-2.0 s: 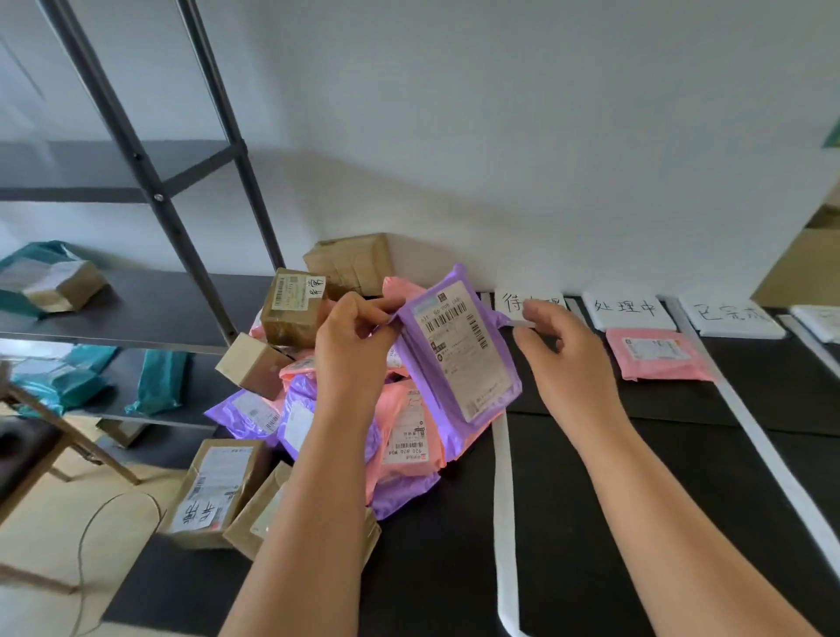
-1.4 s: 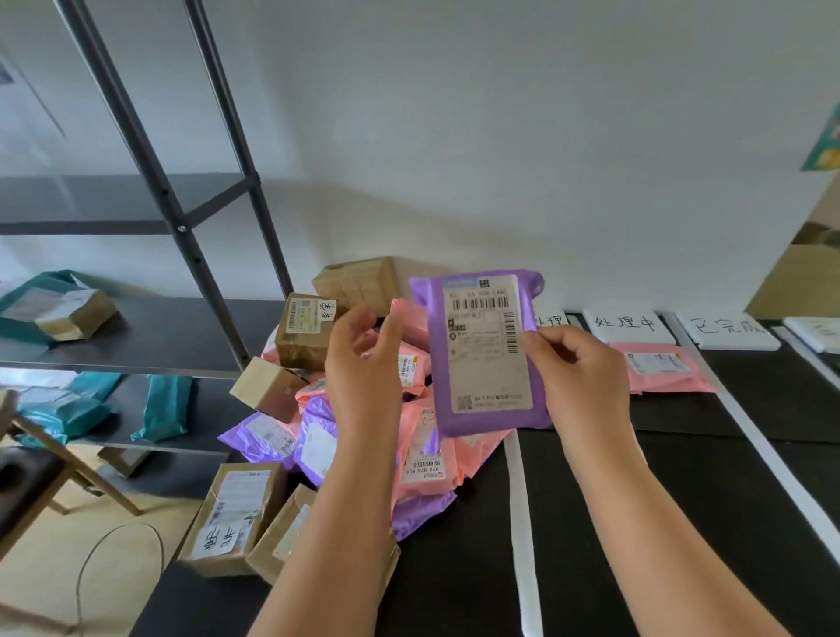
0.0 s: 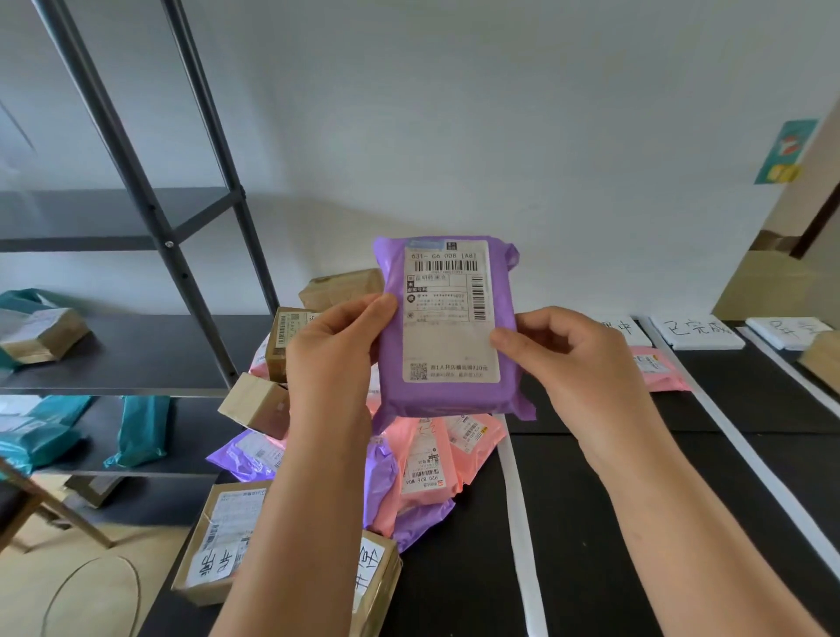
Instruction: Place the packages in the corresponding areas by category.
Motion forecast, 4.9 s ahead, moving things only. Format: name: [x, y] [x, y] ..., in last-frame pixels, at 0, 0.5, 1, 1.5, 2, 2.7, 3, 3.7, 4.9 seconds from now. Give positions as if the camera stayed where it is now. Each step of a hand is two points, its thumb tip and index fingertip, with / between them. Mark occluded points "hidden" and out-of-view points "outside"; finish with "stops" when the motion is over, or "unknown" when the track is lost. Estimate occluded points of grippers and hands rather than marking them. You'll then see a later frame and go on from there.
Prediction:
small purple mailer bag: [448, 328] [460, 325] [488, 393] [632, 479] outside [774, 430] [717, 382] [649, 358] [636, 361]
left hand: [391, 302]/[397, 302] [413, 326]/[415, 316] [444, 358]/[454, 351] [593, 420]/[605, 412] [808, 504]/[786, 485] [727, 429]/[708, 416] [680, 396]/[675, 385] [640, 374]/[631, 361] [535, 478]/[535, 447]
right hand: [496, 331]/[500, 331] [511, 329]/[514, 340] [536, 354]/[541, 329] [698, 466]/[696, 465] outside outside [768, 387]/[772, 369] [682, 369]/[673, 356] [627, 457]/[618, 420]

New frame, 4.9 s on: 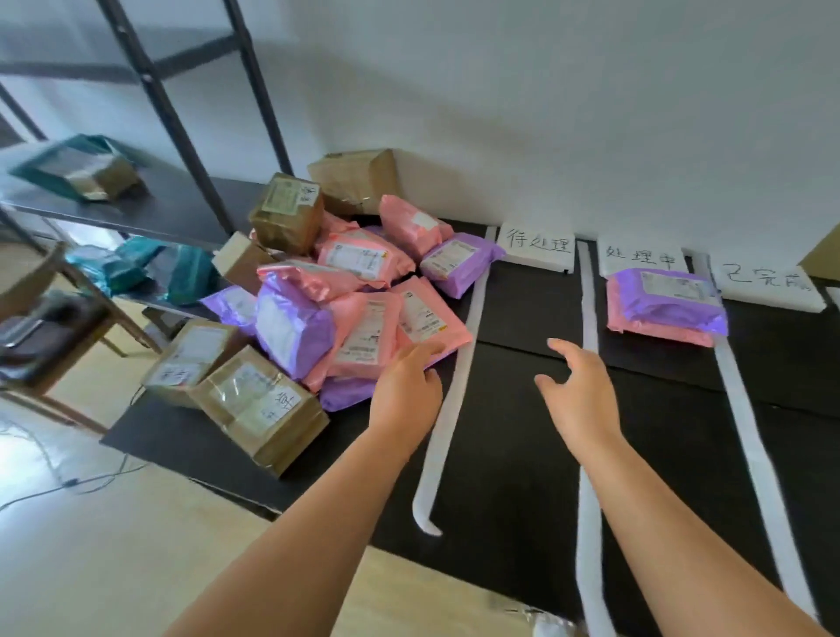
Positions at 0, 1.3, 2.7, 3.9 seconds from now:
larger purple mailer bag: [291, 327] [304, 340] [328, 226] [324, 257]
left hand: [427, 367]/[441, 340] [237, 333]/[253, 314] [188, 172]/[192, 193] [153, 140]/[173, 153]
right hand: [542, 373]/[550, 335] [292, 327]/[298, 317] [257, 193]/[261, 196] [237, 135]/[237, 166]

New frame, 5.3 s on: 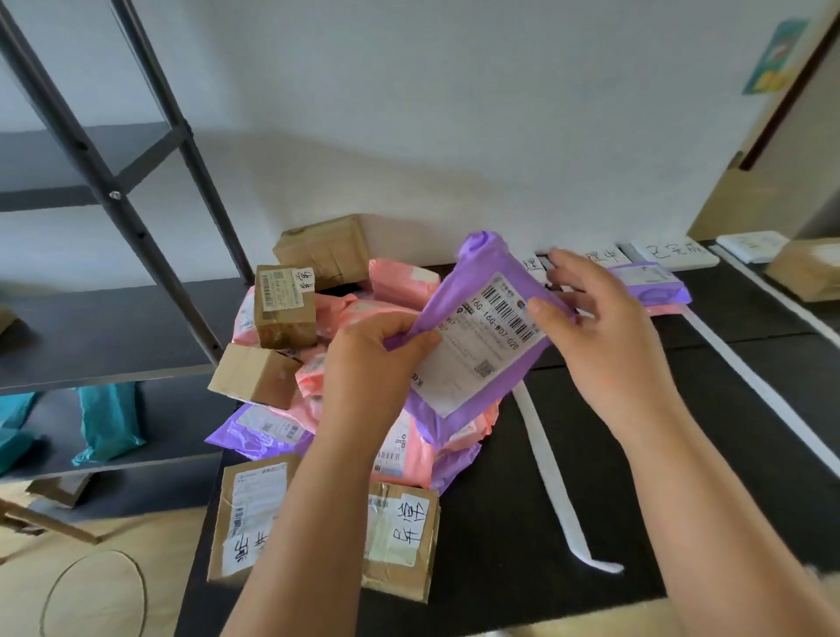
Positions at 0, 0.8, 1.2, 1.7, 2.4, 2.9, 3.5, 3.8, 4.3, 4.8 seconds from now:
larger purple mailer bag: [475, 339] [800, 413] [839, 400] [756, 358] [672, 327] stops
left hand: [431, 335]/[442, 326] [739, 402]/[726, 359] [794, 409]/[763, 380] [725, 355]/[707, 344] [665, 337]/[654, 329] [669, 348]/[654, 328] [691, 368]/[666, 337] [629, 440]/[599, 402] [440, 629]/[408, 580] [398, 583]/[350, 592]
right hand: [531, 299]/[551, 244] outside outside outside/[837, 341] [721, 330]/[712, 319] [720, 337]/[710, 319] [736, 344]/[727, 320] [686, 413]/[670, 375] [521, 544]/[502, 496] [432, 518]/[418, 490]

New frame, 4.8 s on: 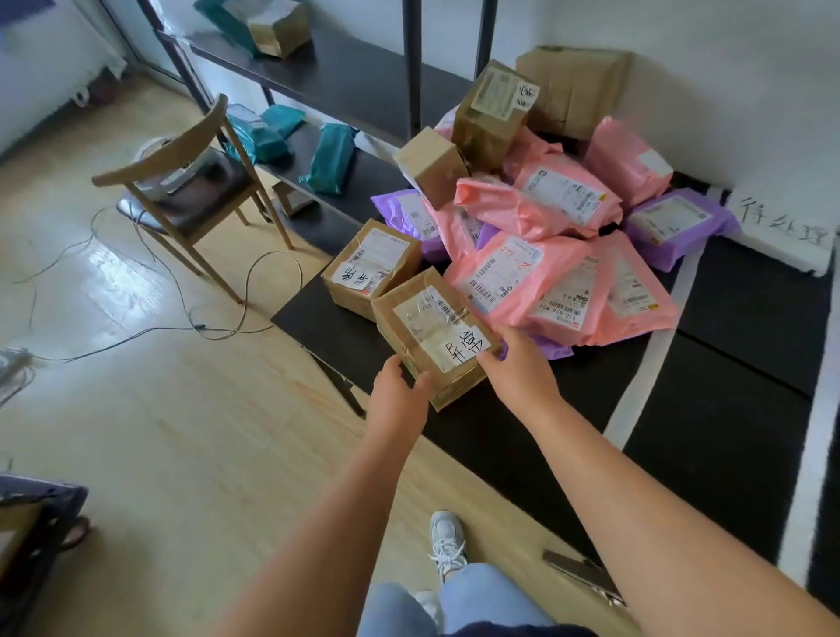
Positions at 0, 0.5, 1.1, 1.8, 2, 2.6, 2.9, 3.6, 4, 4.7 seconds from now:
larger taped cardboard box with handwritten label: [437, 335] [435, 357] [453, 334] [602, 264] [592, 255] [593, 330] [590, 307] [645, 380] outside outside
left hand: [426, 366]/[393, 347] [417, 369]/[411, 376] [403, 347]/[393, 324] [532, 240]/[542, 211] [521, 226]/[533, 223] [545, 252]/[518, 296] [531, 220]/[505, 276] [592, 318]/[586, 310] outside unknown
right hand: [483, 348]/[487, 325] [463, 367]/[475, 360] [462, 357]/[478, 344] [664, 340]/[721, 304] [688, 317]/[735, 294] [750, 336]/[732, 323] [771, 351]/[717, 333] [775, 459]/[825, 408] outside unknown

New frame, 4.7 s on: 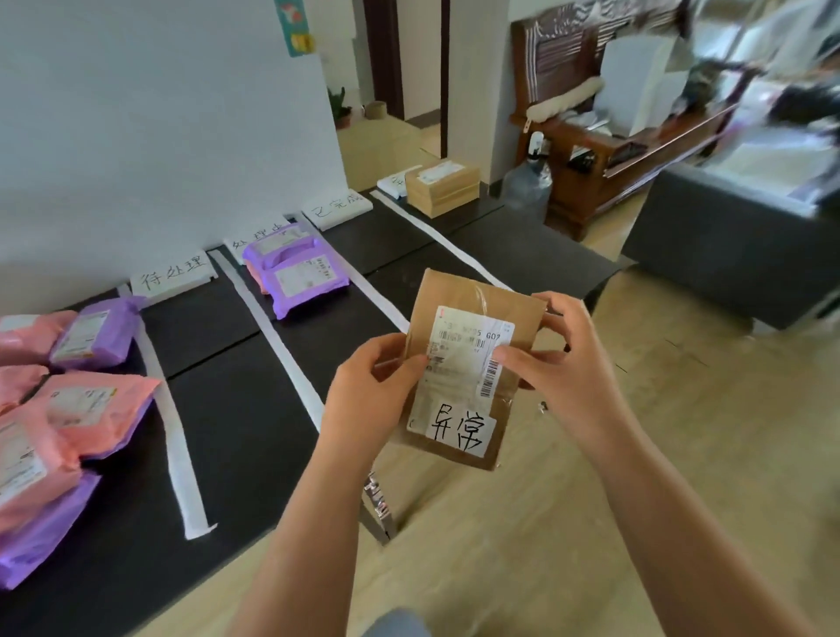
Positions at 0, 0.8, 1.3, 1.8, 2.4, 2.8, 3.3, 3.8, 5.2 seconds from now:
larger taped cardboard box with handwritten label: [466, 368] [530, 210] [537, 186] [510, 186] [476, 188] [476, 186] [478, 191] [478, 191] hidden
left hand: [423, 353]/[411, 331] [498, 207]/[491, 206] [502, 200]/[492, 206] [490, 193]/[483, 196] [464, 194]/[460, 192] [465, 198]/[451, 205] [478, 202]/[455, 201] [442, 244]/[419, 251] outside
right hand: [495, 349]/[526, 303] [557, 207]/[583, 193] [557, 176]/[575, 162] [528, 186]/[537, 180] [497, 191]/[504, 191] [500, 192]/[510, 185] [501, 187]/[500, 177] [459, 222]/[443, 209] outside

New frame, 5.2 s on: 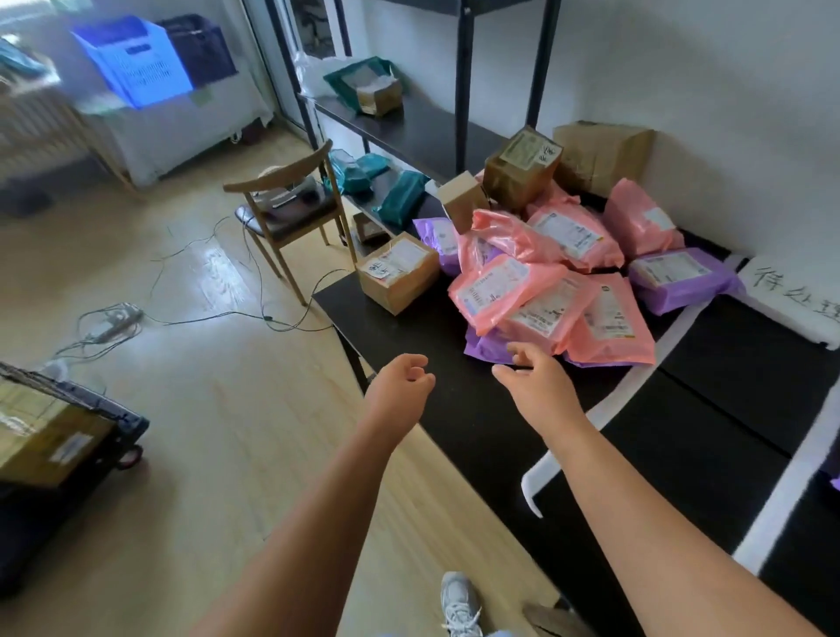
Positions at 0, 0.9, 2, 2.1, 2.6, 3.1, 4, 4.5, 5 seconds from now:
small cardboard box with handwritten label: [398, 272] [398, 272] [411, 301] [410, 303] [410, 322] [397, 316] [424, 239] [412, 171] [405, 156]
left hand: [429, 374]/[424, 357] [354, 254]/[354, 246] [396, 293]/[377, 283] [395, 293]/[376, 259] [403, 284]/[424, 266] [385, 274]/[380, 273] [390, 198]/[396, 203] [361, 126]/[367, 112] [339, 101]/[358, 101]
right hand: [497, 364]/[504, 345] [384, 268]/[417, 273] [403, 297]/[419, 294] [406, 298]/[423, 300] [418, 302]/[439, 322] [384, 302]/[382, 328] [412, 218]/[426, 223] [382, 152]/[403, 137] [371, 139]/[396, 133]

